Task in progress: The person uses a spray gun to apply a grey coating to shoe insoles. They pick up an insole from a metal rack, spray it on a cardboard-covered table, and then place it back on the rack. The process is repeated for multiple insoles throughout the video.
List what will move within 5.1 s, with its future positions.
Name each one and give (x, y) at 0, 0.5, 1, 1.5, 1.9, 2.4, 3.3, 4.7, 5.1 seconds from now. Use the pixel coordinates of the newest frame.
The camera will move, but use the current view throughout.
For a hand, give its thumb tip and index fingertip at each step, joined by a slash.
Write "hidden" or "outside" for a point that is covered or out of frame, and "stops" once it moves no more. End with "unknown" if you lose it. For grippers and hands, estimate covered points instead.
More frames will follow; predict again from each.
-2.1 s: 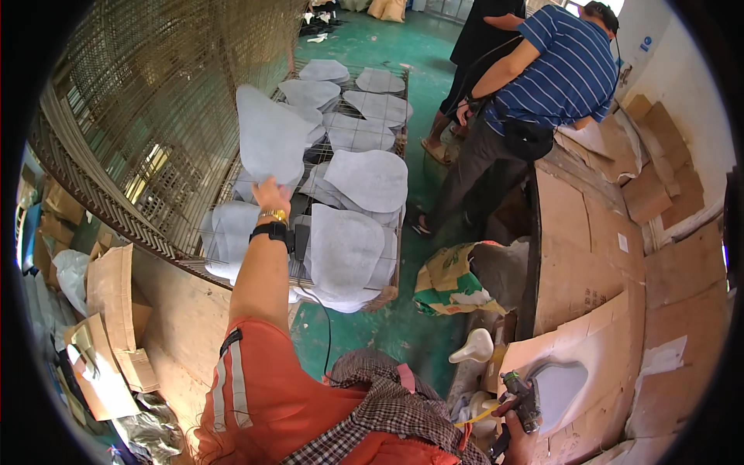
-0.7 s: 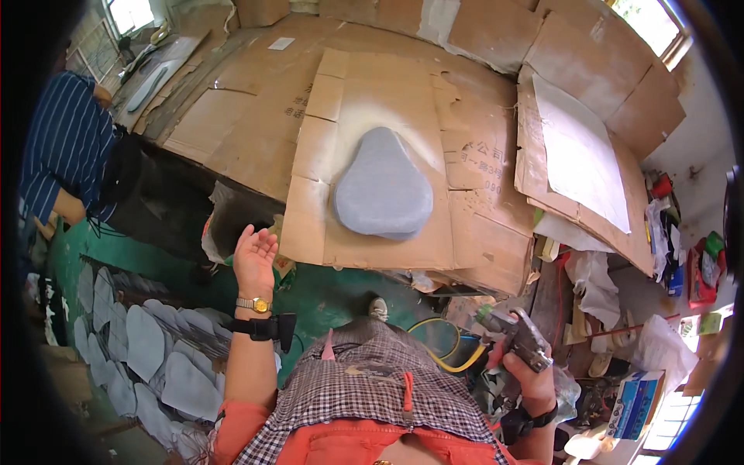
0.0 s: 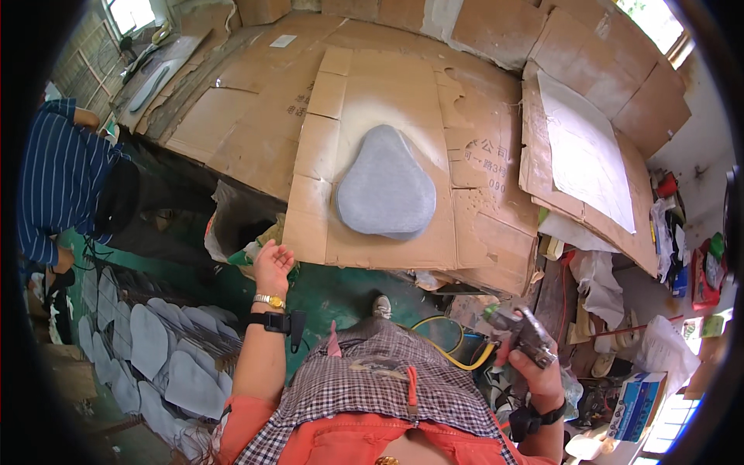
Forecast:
spray gun with yellow hose: (523, 335) (540, 322) (539, 292) (545, 312) (542, 312) (543, 299) (522, 314) (546, 311) (548, 343)
grey pear-shaped pad: (385, 185) (385, 185) (385, 185) (385, 185) (386, 186) (397, 170) (256, 207) (263, 223) (266, 227)
left hand: (274, 245)/(275, 240) (331, 224)/(328, 215) (343, 219)/(337, 205) (345, 222)/(345, 220) (345, 223)/(341, 220) (369, 173)/(369, 169) (214, 201)/(214, 187) (216, 218)/(219, 200) (216, 223)/(218, 205)
right hand: (511, 354)/(516, 314) (530, 341)/(534, 305) (527, 311)/(531, 272) (534, 332)/(538, 294) (531, 335)/(534, 294) (532, 319)/(537, 281) (509, 337)/(516, 292) (529, 336)/(541, 293) (533, 364)/(545, 323)

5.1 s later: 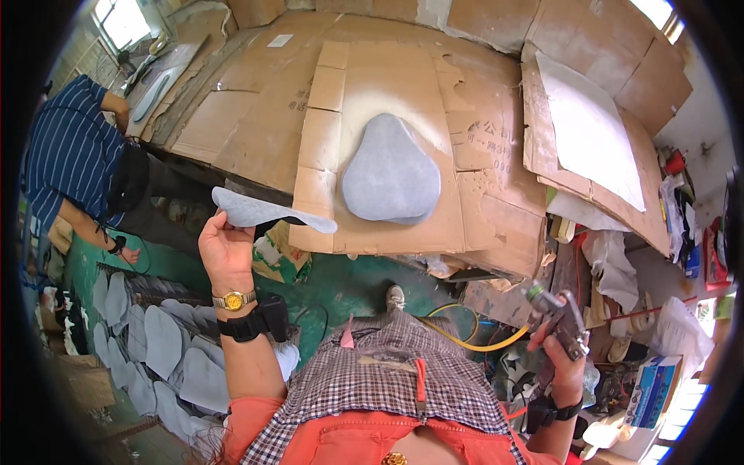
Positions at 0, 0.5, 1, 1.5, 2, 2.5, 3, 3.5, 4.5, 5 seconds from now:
spray gun with yellow hose: (559, 320) (549, 321) (540, 282) (404, 274) (329, 285) (317, 272) (286, 301) (266, 317) (294, 314) (315, 285)
grey pear-shaped pad: (270, 213) (273, 217) (244, 232) (189, 319) (152, 425) outside hidden hidden outside (215, 457)
left hand: (222, 213)/(224, 196) (226, 217)/(228, 201) (222, 235)/(220, 225) (175, 327)/(170, 309) (165, 420)/(155, 409) outside outside outside outside (249, 453)/(265, 463)
right hand: (544, 342)/(555, 299) (537, 345)/(547, 302) (527, 301)/(523, 282) (407, 297)/(398, 284) (338, 305)/(337, 296) (327, 288)/(317, 281) (292, 320)/(284, 303) (275, 333)/(272, 325) (308, 334)/(298, 317) (326, 307)/(316, 291)

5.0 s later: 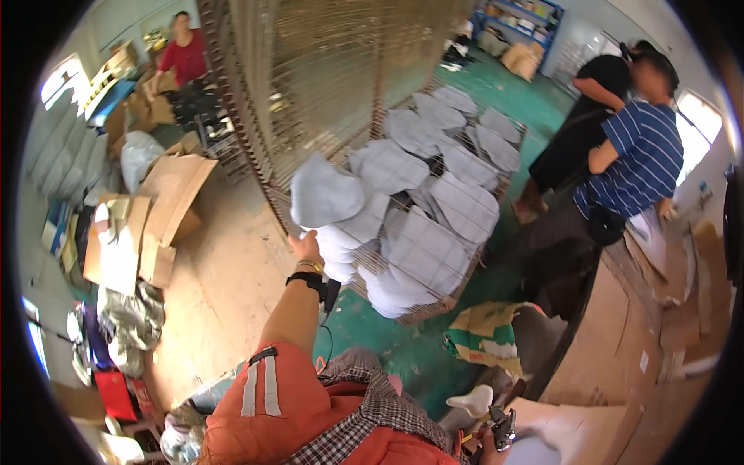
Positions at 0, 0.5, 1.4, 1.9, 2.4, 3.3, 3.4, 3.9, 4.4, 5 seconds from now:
spray gun with yellow hose: (501, 428) (496, 405) outside outside outside outside outside outside outside outside
grey pear-shaped pad: (532, 452) (532, 452) (532, 452) (532, 452) (528, 461) outside (583, 458) (506, 268) (432, 256) (432, 256)
left hand: (315, 231)/(293, 234) (286, 261)/(281, 260) (495, 391)/(496, 392) (501, 431)/(507, 423) (514, 437)/(518, 434) (598, 451)/(602, 451) (595, 434)/(601, 433) (489, 278)/(491, 267) (428, 322)/(424, 324) (509, 385)/(510, 379)
right hand: (483, 433)/(491, 422) (484, 407)/(489, 395) outside outside outside outside outside outside outside outside

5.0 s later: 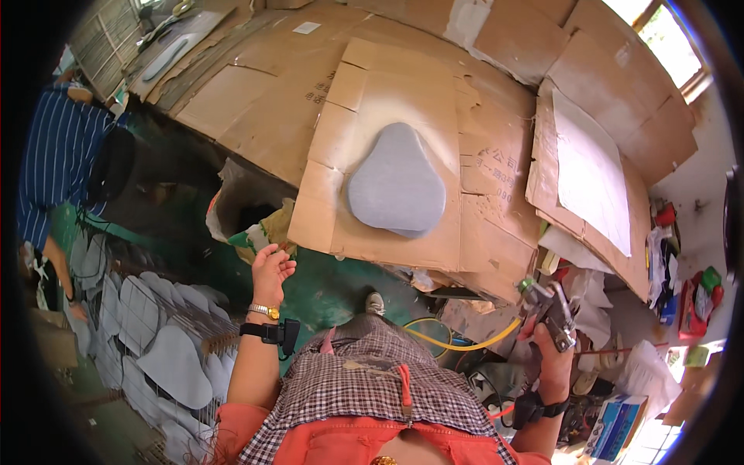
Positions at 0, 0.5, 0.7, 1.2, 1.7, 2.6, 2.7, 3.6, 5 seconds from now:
spray gun with yellow hose: (549, 312) (533, 304) (539, 330) (544, 303) (539, 324) (559, 307) (551, 318) (478, 261) (458, 281)
grey pear-shaped pad: (396, 183) (396, 183) (396, 183) (396, 183) (396, 183) (407, 178) (407, 179) (269, 258) (136, 398)
left hand: (280, 251)/(277, 245) (288, 252)/(285, 246) (283, 255)/(281, 250) (307, 242)/(305, 236) (345, 217)/(342, 205) (354, 209)/(344, 201) (359, 212)/(352, 202) (305, 238)/(293, 197) (167, 335)/(164, 328)
right hand: (536, 326)/(545, 295) (517, 319)/(527, 287) (525, 344)/(535, 313) (529, 318)/(540, 286) (529, 340)/(535, 301) (550, 327)/(554, 290) (542, 338)/(545, 302) (473, 284)/(467, 263) (446, 308)/(444, 282)

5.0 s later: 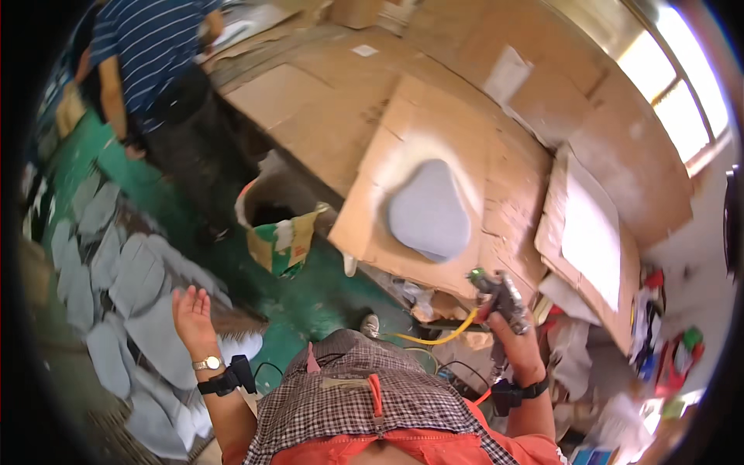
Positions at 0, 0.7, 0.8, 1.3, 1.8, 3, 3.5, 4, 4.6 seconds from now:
spray gun with yellow hose: (501, 299) (529, 350) (536, 336) (536, 358) (553, 340) (562, 336) (553, 357) (548, 325) (500, 283)
grey pear-shaped pad: (429, 212) (429, 212) (429, 212) (429, 212) (429, 212) (429, 212) (438, 221) (455, 210) (299, 211)
left hand: (182, 295)/(176, 288) (324, 234)/(312, 222) (322, 239)/(311, 227) (312, 249)/(300, 239) (341, 246)/(332, 235) (392, 235)/(391, 233) (394, 235)/(388, 221) (418, 211)/(420, 208) (289, 214)/(276, 189)
right hand: (489, 318)/(488, 299) (519, 364)/(526, 335) (523, 347)/(530, 319) (525, 371)/(530, 344) (544, 347)/(547, 330) (550, 351)/(555, 326) (542, 367)/(551, 339) (534, 333)/(546, 310) (499, 302)/(491, 288)

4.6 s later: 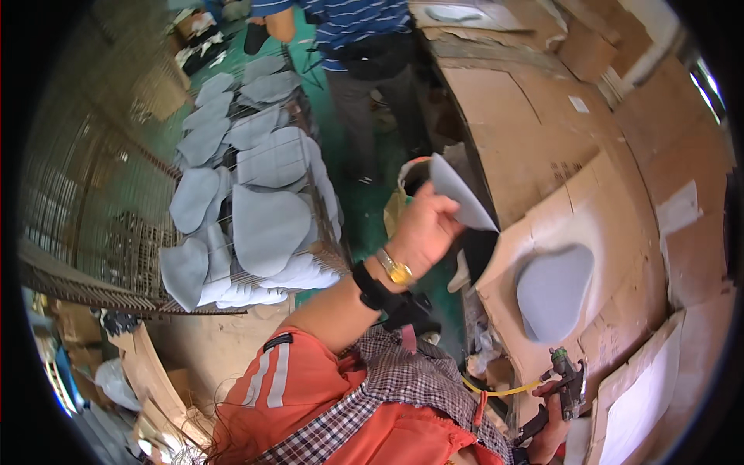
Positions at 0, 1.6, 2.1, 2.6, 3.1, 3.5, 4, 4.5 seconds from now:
spray gun with yellow hose: (566, 381) outside (556, 461) (579, 445) (581, 437) (590, 413) (599, 421) (579, 445)
grey pear-shaped pad: (465, 207) (308, 160) stops
left hand: (452, 203)/(453, 174) (466, 230)/(464, 220) (488, 261)/(489, 247) (507, 278)/(513, 268) (511, 273)/(509, 273) (529, 288)/(529, 277) (525, 290)/(527, 283) (514, 285)/(514, 269)
right hand: (554, 396)/(556, 381) outside/(550, 458) (545, 463)/(562, 451) (565, 448)/(583, 434) (569, 440)/(579, 427) (578, 401)/(580, 391) (584, 422)/(581, 416) (569, 451)/(579, 435)

